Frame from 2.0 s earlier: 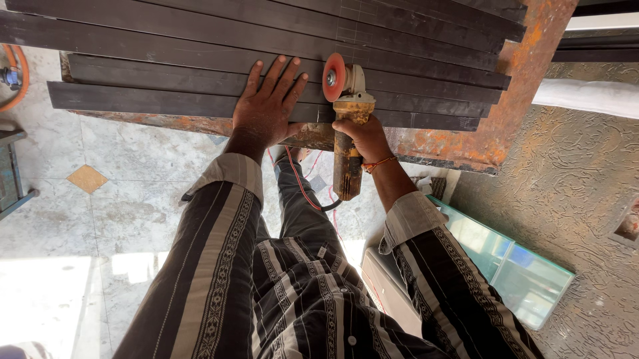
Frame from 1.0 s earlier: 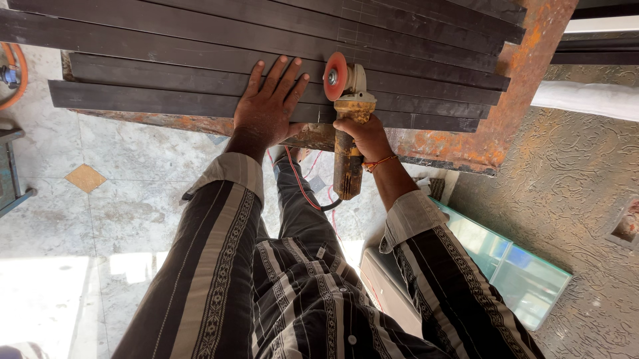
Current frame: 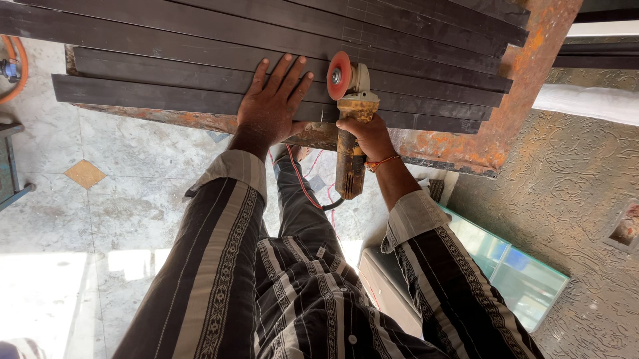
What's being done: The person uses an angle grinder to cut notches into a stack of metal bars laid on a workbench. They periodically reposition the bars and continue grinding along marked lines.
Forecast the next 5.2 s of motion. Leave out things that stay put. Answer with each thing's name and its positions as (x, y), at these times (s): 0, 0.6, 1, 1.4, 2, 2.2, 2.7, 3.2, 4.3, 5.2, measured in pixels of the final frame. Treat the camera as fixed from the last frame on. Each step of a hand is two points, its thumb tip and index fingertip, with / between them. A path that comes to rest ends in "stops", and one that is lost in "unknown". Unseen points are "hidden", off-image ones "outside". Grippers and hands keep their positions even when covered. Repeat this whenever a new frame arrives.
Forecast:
yellow angle grinder with red disc: (351, 124) (351, 124) (361, 117) (364, 111) (363, 109) (363, 109) (363, 109) (363, 108) (397, 114) (396, 112)
right hand: (341, 124)/(344, 117) (341, 123)/(343, 117) (351, 118)/(352, 114) (355, 108)/(356, 100) (353, 106)/(355, 99) (352, 106)/(354, 99) (351, 106)/(354, 97) (351, 106)/(354, 98) (386, 112)/(388, 104) (385, 111)/(387, 104)

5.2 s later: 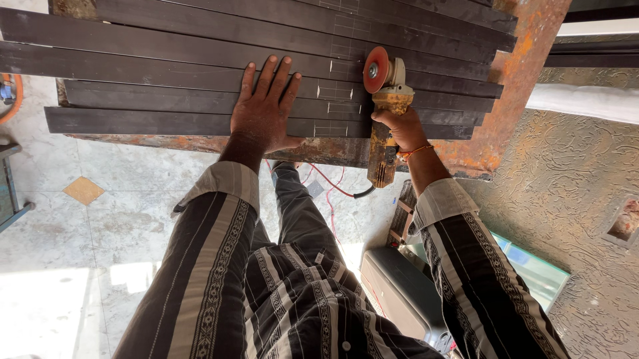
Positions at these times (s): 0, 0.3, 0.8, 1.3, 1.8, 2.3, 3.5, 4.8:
yellow angle grinder with red disc: (386, 116) (386, 117) (388, 112) (387, 110) (388, 108) (389, 107) (358, 108) (367, 101)
left hand: (302, 143)/(297, 74) (302, 144)/(296, 75) (309, 109)/(289, 45) stops
right hand: (375, 116)/(377, 108) (376, 116)/(378, 108) (379, 110)/(379, 102) (378, 109)/(378, 101) (378, 109)/(378, 100) (379, 106)/(378, 99) (349, 105)/(350, 98) (356, 99)/(357, 95)

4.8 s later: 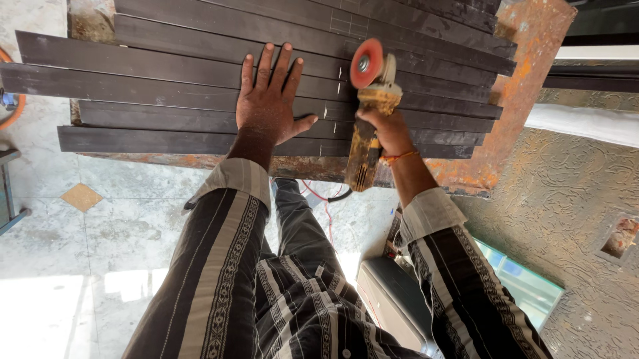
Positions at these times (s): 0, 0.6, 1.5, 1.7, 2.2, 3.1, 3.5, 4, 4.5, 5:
yellow angle grinder with red disc: (370, 115) (369, 98) (366, 99) (366, 98) (386, 99) (399, 108) (399, 107) (399, 106) (384, 93) (386, 89)
left hand: (314, 116)/(298, 58) (315, 111)/(294, 55) (315, 111)/(294, 54) (316, 111)/(295, 55) (316, 111)/(295, 56) (318, 112)/(297, 58) (317, 112)/(297, 57) (318, 111)/(297, 58) (307, 71)/(284, 9) (307, 73)/(283, 11)
right hand: (359, 113)/(360, 109) (356, 96)/(358, 85) (355, 97)/(358, 88) (355, 97)/(358, 87) (379, 97)/(379, 91) (389, 108)/(389, 100) (388, 106)/(388, 99) (390, 104)/(391, 98) (376, 91)/(375, 80) (375, 87)/(375, 78)

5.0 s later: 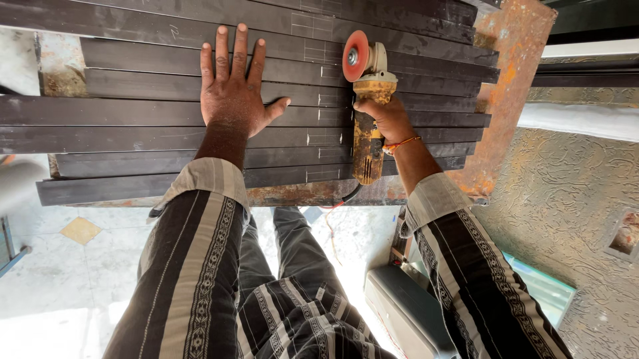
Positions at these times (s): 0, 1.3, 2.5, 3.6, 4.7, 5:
yellow angle grinder with red disc: (369, 106) (369, 103) (333, 103) (335, 102) (350, 91) (351, 79)
left hand: (289, 97)/(261, 39) (286, 97)/(260, 40) (286, 98)/(260, 39) (287, 97)/(262, 38) (276, 89)/(248, 35) (267, 71)/(238, 12)
right hand: (358, 105)/(358, 95) (358, 103)/(357, 96) (321, 102)/(321, 93) (322, 101)/(323, 93) (339, 86)/(339, 79) (339, 79)/(340, 70)

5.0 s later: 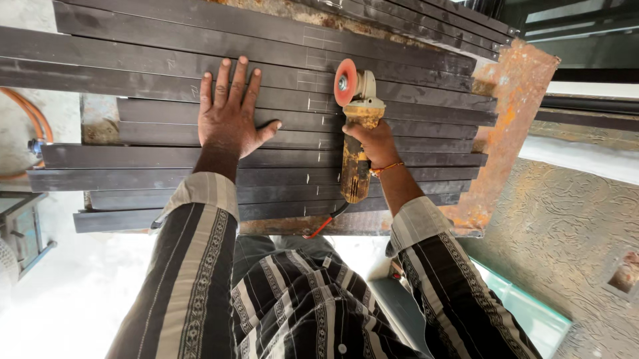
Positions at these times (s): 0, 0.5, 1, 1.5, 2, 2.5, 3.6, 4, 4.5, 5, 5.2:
yellow angle grinder with red disc: (358, 130) (358, 129) (360, 127) (360, 127) (343, 128) (325, 129) (325, 128) (324, 127) (346, 124) (337, 117) (337, 116)
left hand: (281, 123)/(259, 72) (280, 122)/(259, 71) (281, 123)/(259, 71) (281, 124)/(258, 71) (281, 124)/(258, 73) (280, 126)/(257, 74) (279, 128)/(258, 76) (279, 127)/(258, 74) (287, 123)/(266, 71) (292, 115)/(271, 61) (292, 114)/(271, 60)
right hand: (347, 130)/(349, 121) (348, 127)/(350, 116) (349, 126)/(351, 115) (348, 126)/(350, 117) (333, 128)/(335, 119) (314, 128)/(317, 119) (314, 128)/(316, 118) (313, 127)/(316, 117) (337, 122)/(339, 110) (325, 116)/(327, 107) (325, 116)/(327, 106)

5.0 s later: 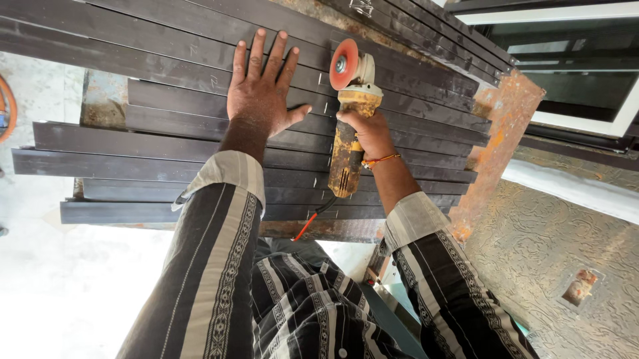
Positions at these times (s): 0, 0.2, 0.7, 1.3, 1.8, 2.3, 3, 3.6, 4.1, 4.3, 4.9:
yellow angle grinder with red disc: (351, 118) (351, 117) (351, 117) (350, 116) (380, 127) (379, 125) (378, 125) (385, 121) (384, 111) stops
left hand: (308, 108)/(295, 50) (308, 108)/(295, 49) (307, 108)/(295, 50) (307, 108)/(295, 50) (309, 107)/(298, 51) (310, 108)/(298, 50) (309, 107)/(297, 49) (310, 108)/(296, 51) (315, 98)/(298, 37) stops
right hand: (341, 115)/(342, 106) (340, 115)/(342, 105) (340, 113)/(342, 105) (341, 115)/(342, 107) (371, 122)/(373, 112) (370, 123)/(372, 113) (370, 122)/(371, 112) (378, 118)/(378, 109) (374, 108)/(376, 97) stops

